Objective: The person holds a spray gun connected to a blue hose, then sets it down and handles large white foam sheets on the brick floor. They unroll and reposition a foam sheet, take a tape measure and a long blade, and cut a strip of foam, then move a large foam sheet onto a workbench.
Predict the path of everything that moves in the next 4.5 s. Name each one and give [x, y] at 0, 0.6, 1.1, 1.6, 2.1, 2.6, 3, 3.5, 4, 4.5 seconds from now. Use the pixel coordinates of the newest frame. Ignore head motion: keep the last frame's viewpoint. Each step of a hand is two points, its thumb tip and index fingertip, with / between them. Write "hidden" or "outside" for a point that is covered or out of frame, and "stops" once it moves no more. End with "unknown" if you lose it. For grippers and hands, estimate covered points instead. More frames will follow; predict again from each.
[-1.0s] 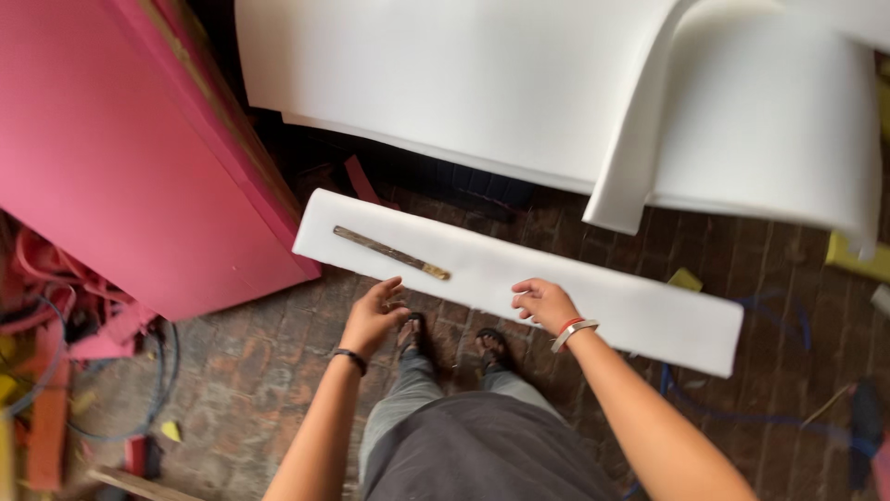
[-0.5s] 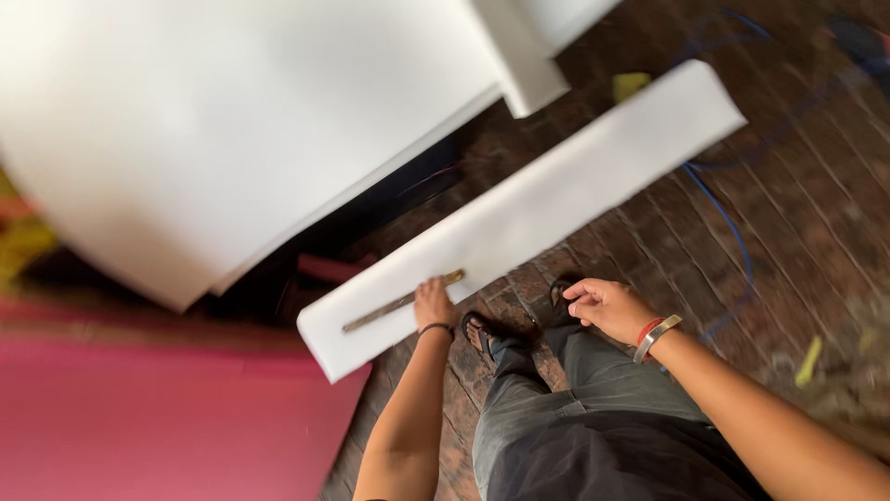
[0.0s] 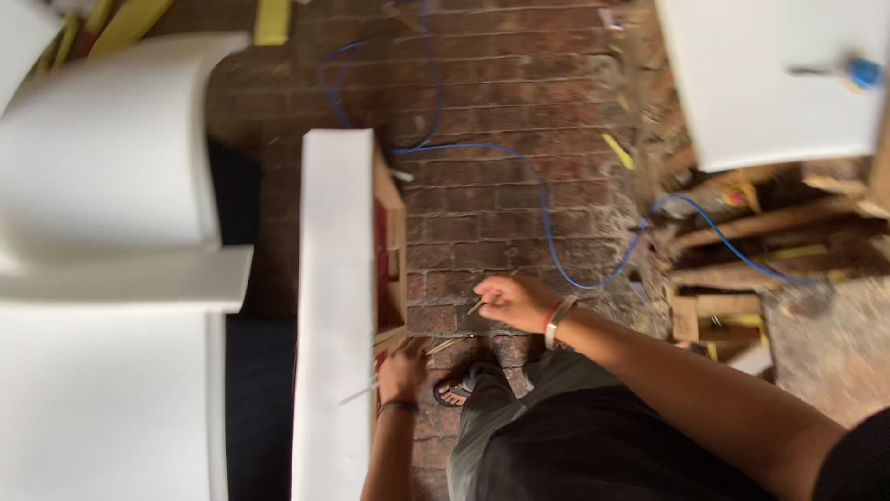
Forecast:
long metal blade with taped handle: [414, 356] [804, 267] outside stops
round blue tape measure: [862, 72] [862, 72] [862, 72] [862, 72] [804, 129] hidden hidden hidden hidden outside
long wooden straightedge: hidden [829, 50] [829, 50] [829, 50] [838, 66] [801, 41] outside outside stops
square white foam sheet: [779, 70] [779, 70] [779, 70] [779, 70] [779, 70] [779, 70] [779, 70] [779, 70] [811, 57] outside
left hand: [428, 350]/[428, 337] [635, 283]/[654, 247] [671, 263]/[676, 246] [673, 169]/[679, 156] [716, 201]/[744, 188] [714, 23]/outside outside outside outside outside
right hand: [485, 312]/[483, 293] [720, 323]/[709, 317] [753, 371]/[764, 375] [732, 249]/[771, 260] [720, 275]/[734, 283] [672, 214]/[690, 229] [630, 135]/[655, 153] outside/[574, 4] [750, 255]/[793, 300] [835, 168]/outside

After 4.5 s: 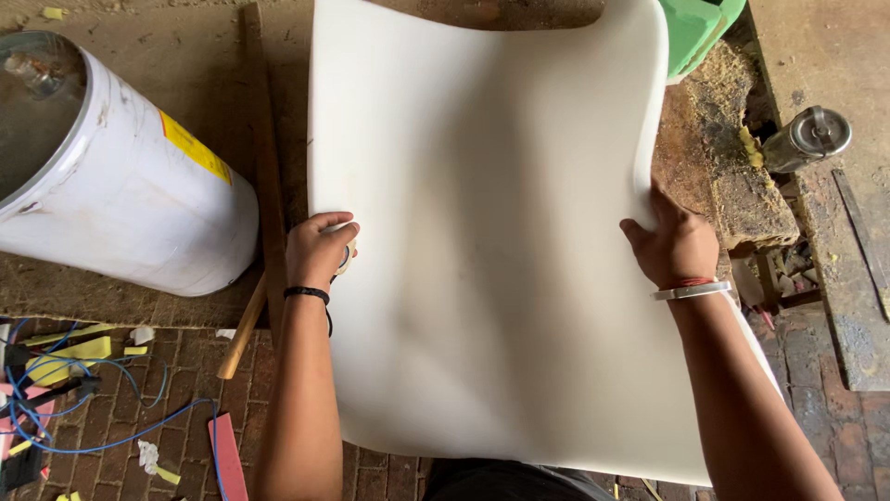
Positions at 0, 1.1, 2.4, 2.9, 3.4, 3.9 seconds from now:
round blue tape measure: [343, 256] hidden [845, 302] [794, 287] [753, 275] [717, 265]
square white foam sheet: [501, 244] outside outside outside outside outside
left hand: [357, 227]/[353, 220] outside [821, 268]/[813, 265] [779, 279]/[763, 247] [745, 259]/[742, 232] [857, 322]/[836, 267]
right hand: [624, 224]/[648, 175] outside outside outside outside unknown

